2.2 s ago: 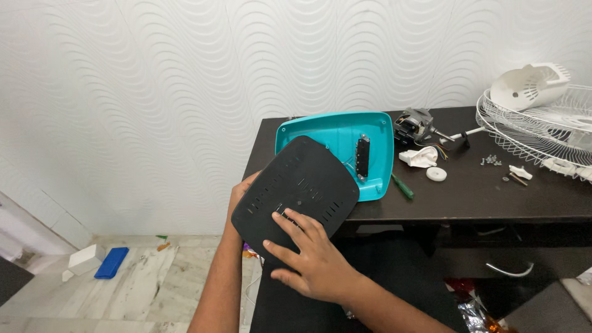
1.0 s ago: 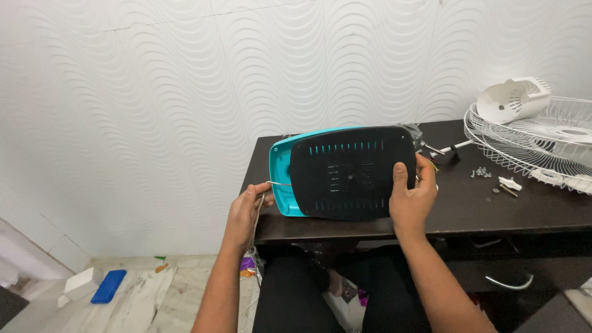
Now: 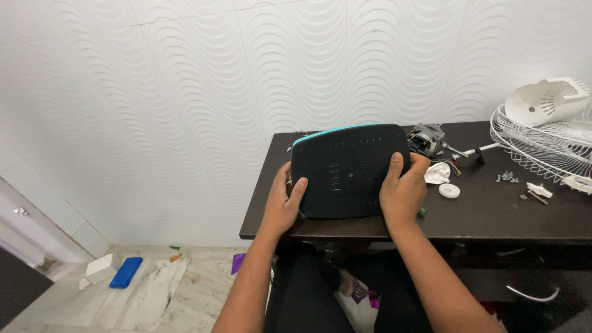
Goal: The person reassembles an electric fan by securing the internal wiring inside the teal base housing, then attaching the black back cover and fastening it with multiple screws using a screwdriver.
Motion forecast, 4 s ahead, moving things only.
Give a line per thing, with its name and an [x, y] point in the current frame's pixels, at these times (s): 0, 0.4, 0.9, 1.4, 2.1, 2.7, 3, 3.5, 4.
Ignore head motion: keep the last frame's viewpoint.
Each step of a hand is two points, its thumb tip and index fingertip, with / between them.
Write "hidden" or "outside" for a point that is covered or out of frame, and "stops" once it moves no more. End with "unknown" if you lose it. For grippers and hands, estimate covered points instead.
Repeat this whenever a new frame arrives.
black back cover: [350, 172] [347, 174] [330, 179] [321, 154] [348, 170] [347, 176] [346, 175] [349, 171] [352, 171]
teal fan base housing: [346, 168] [346, 171] [336, 174] [342, 168] [353, 157] [356, 170] [358, 169] [365, 166] [372, 167]
white power cord: [288, 252] [299, 252] [314, 254] stops
left hand: [304, 179]/[295, 166] [298, 176]/[299, 173] [276, 170]/[286, 181] [270, 169]/[283, 174] [299, 144]/[293, 129] [313, 128]/[313, 117] [312, 156]/[313, 154] [319, 167]/[309, 163] [329, 124]/[329, 111]
right hand: [396, 154]/[408, 157] [391, 154]/[410, 147] [378, 163]/[380, 159] [374, 169]/[380, 152] [383, 121]/[379, 112] [372, 125]/[382, 124] [363, 175]/[378, 165] [365, 190]/[385, 161] [370, 190]/[386, 162]

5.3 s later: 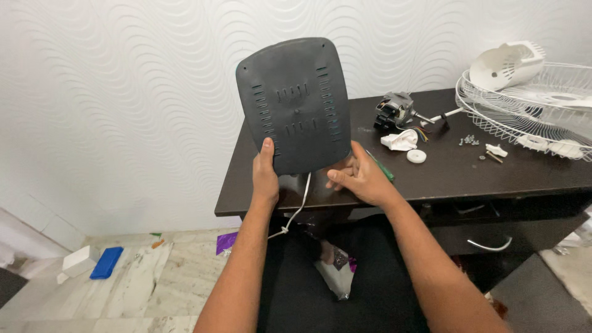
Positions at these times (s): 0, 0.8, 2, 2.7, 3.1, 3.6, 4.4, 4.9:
black back cover: [295, 107] [304, 120] [307, 134] [310, 134] [312, 134] [314, 135] [308, 128] [302, 152]
teal fan base housing: hidden hidden [306, 131] [309, 131] [310, 131] [309, 129] [307, 125] [301, 146]
left hand: [266, 140]/[284, 138] [289, 154]/[292, 146] [302, 166]/[292, 160] [304, 165]/[295, 160] [305, 165]/[296, 159] [305, 165]/[298, 158] [284, 149]/[272, 139] [272, 130]/[270, 110]
right hand: [329, 171]/[335, 143] [357, 145]/[350, 166] [464, 144]/[469, 135] [464, 142]/[466, 140] [463, 144]/[469, 143] [469, 133]/[476, 136] [448, 150]/[448, 148] [509, 134]/[502, 128]

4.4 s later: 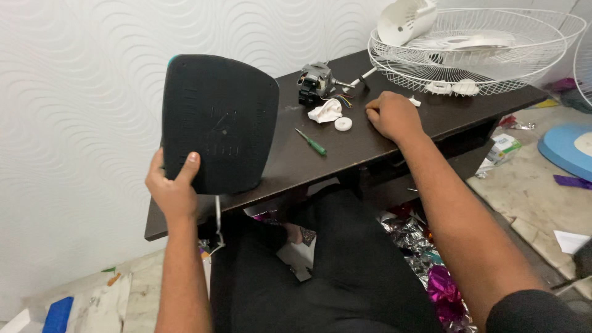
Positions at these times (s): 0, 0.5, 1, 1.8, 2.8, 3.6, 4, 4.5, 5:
black back cover: [219, 125] [221, 152] [221, 154] [224, 151] [225, 156] stops
teal fan base housing: [217, 122] [218, 145] [221, 148] [223, 145] [224, 149] stops
left hand: [197, 153]/[184, 145] [178, 136]/[172, 115] [242, 108]/[225, 108] [242, 105]/[227, 108] [244, 117]/[249, 106] [241, 119]/[251, 102] [242, 122]/[249, 101] [246, 127]/[253, 107] [246, 128]/[252, 110]
right hand: [369, 113]/[369, 110] [414, 86]/[409, 82] [387, 100]/[383, 95] [377, 106]/[376, 101] [373, 110]/[377, 106] [371, 110]/[373, 108] stops

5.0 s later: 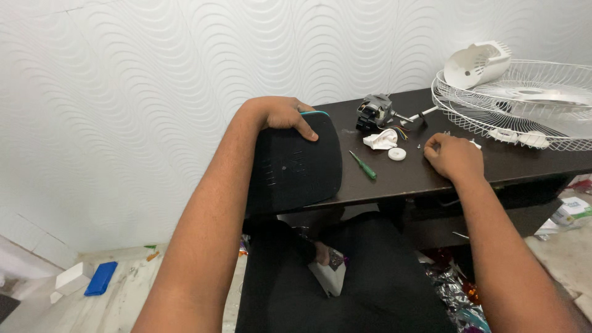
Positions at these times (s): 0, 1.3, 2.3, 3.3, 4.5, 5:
small metal screw: hidden [332, 106] [328, 120] [330, 124] stops
right hand: [426, 150]/[431, 149] [339, 104]/[340, 101] [328, 123]/[331, 119] [330, 128]/[333, 120] stops

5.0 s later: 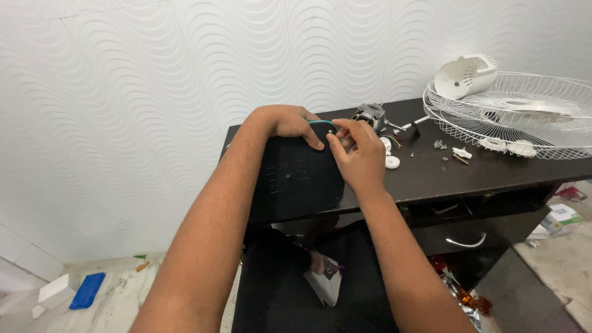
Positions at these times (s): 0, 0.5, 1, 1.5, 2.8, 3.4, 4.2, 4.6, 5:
green screwdriver: [356, 167] [356, 167] [356, 167] [356, 167] [360, 143] [360, 143] [357, 147] stops
left hand: [316, 152]/[322, 136] [318, 152]/[325, 138] [318, 153]/[324, 142] [318, 153]/[323, 140] [334, 121]/[312, 135] stops
right hand: [329, 137]/[335, 127] [329, 135]/[334, 133] [330, 137]/[339, 135] [366, 134]/[366, 139] [353, 147]/[356, 135] [356, 147]/[357, 137] [349, 144]/[356, 143] [350, 139]/[352, 137] [347, 150]/[349, 143]

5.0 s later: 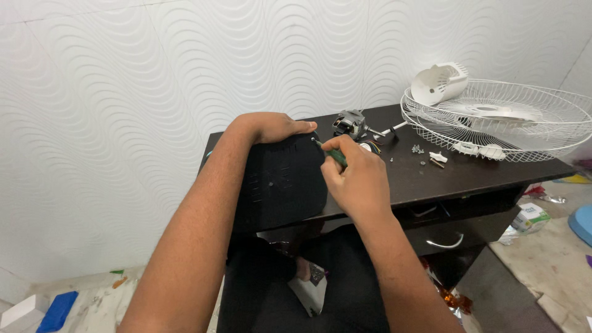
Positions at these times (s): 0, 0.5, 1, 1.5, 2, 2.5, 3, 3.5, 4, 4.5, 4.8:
green screwdriver: [334, 154] [330, 146] [335, 148] [331, 150] [330, 148] [335, 151] [333, 153] [331, 149] [325, 141] stops
left hand: [317, 127]/[295, 140] [315, 127]/[295, 139] [314, 127]/[295, 140] [315, 127]/[296, 139] [304, 157]/[303, 143] [305, 155]/[302, 146] [305, 155]/[303, 145] [305, 158]/[303, 142] stops
right hand: [327, 155]/[329, 149] [336, 143]/[335, 140] [334, 152]/[342, 145] [328, 156]/[339, 144] [328, 154]/[339, 146] [328, 146]/[341, 147] [324, 149]/[334, 152] [323, 151]/[331, 144] [325, 147]/[335, 147] [338, 157]/[332, 142] [324, 146]/[324, 153]

